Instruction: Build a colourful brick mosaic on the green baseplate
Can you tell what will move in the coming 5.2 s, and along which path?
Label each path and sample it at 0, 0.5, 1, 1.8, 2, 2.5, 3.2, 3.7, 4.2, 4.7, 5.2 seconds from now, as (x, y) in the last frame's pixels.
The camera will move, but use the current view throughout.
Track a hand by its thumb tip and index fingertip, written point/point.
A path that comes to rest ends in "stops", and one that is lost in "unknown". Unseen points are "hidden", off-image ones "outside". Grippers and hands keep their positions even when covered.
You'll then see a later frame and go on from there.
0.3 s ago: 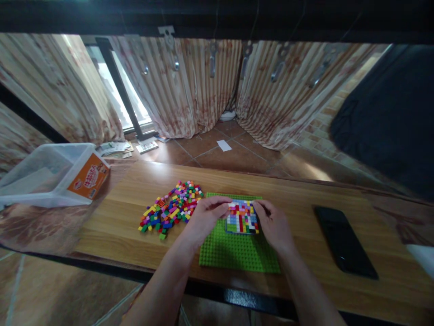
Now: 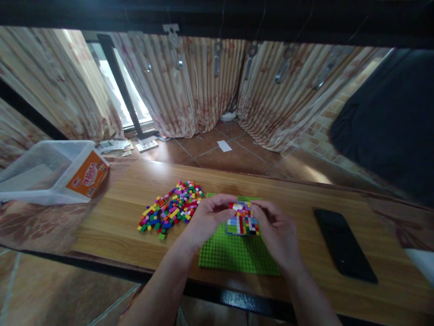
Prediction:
small stack of toy bricks: (235, 207) (235, 211) (233, 209) (221, 201) (220, 201) (219, 201) (220, 202) (221, 202) (229, 205) (237, 209) (220, 197)
small white brick: hidden (239, 212) (252, 209) (250, 212) (249, 212) hidden hidden hidden hidden hidden hidden
left hand: (240, 214)/(238, 203) (246, 220)/(243, 212) (241, 215)/(237, 209) (228, 205)/(224, 201) (228, 205)/(224, 202) (227, 206)/(224, 203) (227, 206)/(225, 203) (229, 207)/(226, 204) (237, 212)/(233, 205) (243, 216)/(243, 208) (227, 200)/(223, 195)
right hand: (253, 207)/(247, 206) (244, 214)/(239, 215) (254, 211)/(250, 211) (252, 211)/(248, 213) (253, 211)/(248, 212) (251, 211)/(246, 214) (251, 210)/(253, 202) (251, 209)/(250, 203) (253, 207)/(251, 202) (245, 212)/(239, 213) (263, 210)/(261, 212)

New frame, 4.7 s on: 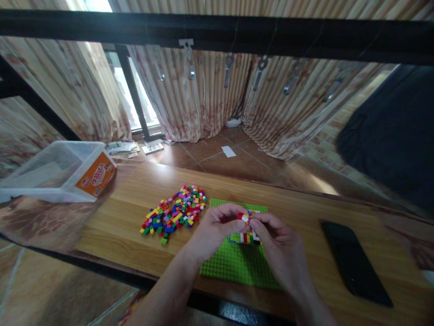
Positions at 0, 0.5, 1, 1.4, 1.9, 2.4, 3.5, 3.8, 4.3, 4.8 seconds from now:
small stack of toy bricks: (242, 217) (225, 203) (225, 206) (224, 206) (224, 206) (224, 207) (248, 217) (248, 218) (249, 221) (244, 216)
small yellow brick: hidden hidden hidden hidden hidden hidden (252, 217) (252, 218) (255, 220) (271, 212)
left hand: (248, 225)/(248, 216) (232, 207)/(228, 202) (232, 209)/(229, 206) (231, 210)/(229, 207) (230, 209)/(228, 207) (231, 211)/(229, 208) (253, 224)/(253, 216) (252, 225)/(252, 217) (253, 227)/(254, 219) (243, 215)/(243, 208)
right hand: (250, 221)/(244, 222) (269, 220)/(266, 221) (251, 224)/(249, 225) (252, 224)/(251, 223) (255, 222)/(261, 223) (252, 220)/(258, 216) (253, 223)/(252, 217) (250, 223)/(249, 217) (252, 226)/(250, 222) (269, 217)/(269, 210)

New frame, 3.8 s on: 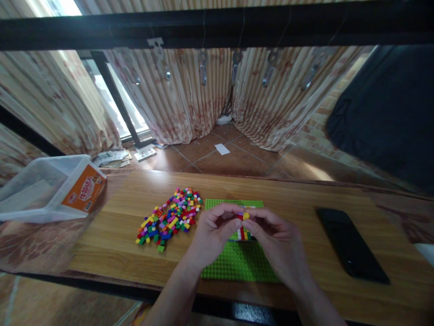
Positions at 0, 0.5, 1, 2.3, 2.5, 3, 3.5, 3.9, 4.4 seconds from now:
small stack of toy bricks: (241, 216) (243, 219) (238, 214) (229, 208) (228, 208) (229, 208) (235, 212) (238, 213) (245, 217)
small yellow brick: (246, 216) (249, 217) (264, 207) (252, 219) stops
left hand: (246, 222)/(246, 214) (247, 225)/(248, 216) (237, 214)/(237, 206) (231, 209)/(229, 202) (231, 208)/(228, 202) (231, 209)/(230, 202) (236, 212)/(234, 205) (239, 214)/(239, 206) (246, 218)/(245, 210)
right hand: (244, 221)/(243, 215) (247, 223)/(244, 220) (263, 212)/(262, 205) (252, 221)/(251, 218) (258, 213)/(258, 210) (249, 210)/(249, 205) (249, 211)/(248, 205) (248, 220)/(244, 210) (252, 222)/(247, 218)

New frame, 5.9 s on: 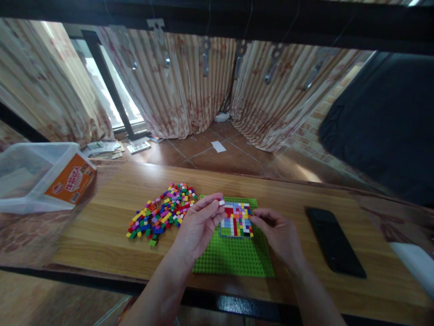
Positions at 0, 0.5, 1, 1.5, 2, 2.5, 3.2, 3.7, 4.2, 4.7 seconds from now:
small stack of toy bricks: (221, 202) (221, 201) (228, 207) (242, 212) (239, 207) (222, 201) hidden hidden (229, 205) (243, 218)
small white brick: (222, 203) (221, 202) (228, 207) (244, 214) (250, 212) (256, 219) (250, 220) (250, 220) hidden hidden
left hand: (220, 203)/(220, 196) (220, 203)/(220, 196) (227, 207)/(226, 200) (245, 216)/(243, 205) (240, 211)/(238, 203) (226, 203)/(222, 198) (225, 203)/(222, 198) (225, 203)/(222, 199) (230, 207)/(227, 199) (247, 220)/(246, 210)
right hand: (250, 216)/(251, 215) (248, 206)/(246, 204) (248, 207)/(246, 205) (243, 219)/(241, 214) (255, 215)/(250, 212) (260, 220)/(255, 223) (251, 221)/(250, 223) (252, 221)/(249, 223) (253, 220)/(249, 222) (246, 224)/(239, 214)

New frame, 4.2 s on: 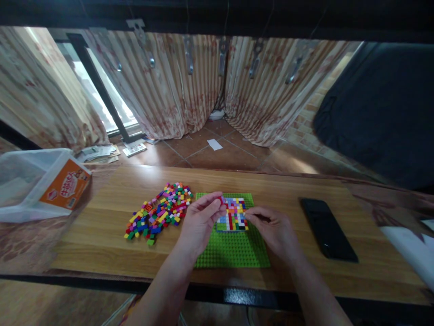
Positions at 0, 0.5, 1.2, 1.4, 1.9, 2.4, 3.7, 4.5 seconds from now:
small stack of toy bricks: (222, 200) (236, 212) hidden hidden hidden hidden hidden hidden
left hand: (223, 202)/(221, 195) (239, 214)/(239, 204) (223, 201)/(220, 200) (222, 202)/(221, 200) (223, 203)/(222, 202) (226, 209)/(230, 208) (229, 214)/(232, 215) (181, 217)/(189, 218)
right hand: (247, 214)/(243, 216) (239, 217)/(232, 209) (244, 214)/(240, 215) (242, 214)/(238, 215) (240, 214)/(240, 212) (239, 213)/(241, 212) (236, 210)/(239, 210) (249, 206)/(250, 205)

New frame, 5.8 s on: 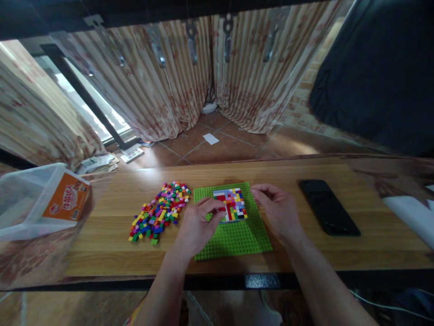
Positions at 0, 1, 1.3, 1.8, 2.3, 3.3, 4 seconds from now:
small red brick: (223, 210) (246, 208) stops
left hand: (223, 211)/(227, 212) (236, 209)/(240, 198) (236, 211)/(241, 194) (237, 211)/(241, 193) (238, 212)/(242, 194) (176, 207)/(180, 204) (181, 210)/(187, 208)
right hand: (251, 190)/(251, 191) (248, 208)/(247, 210) (244, 209)/(244, 212) (248, 201)/(247, 209) (240, 201)/(243, 210) (247, 199)/(247, 203) (243, 200)/(245, 203)

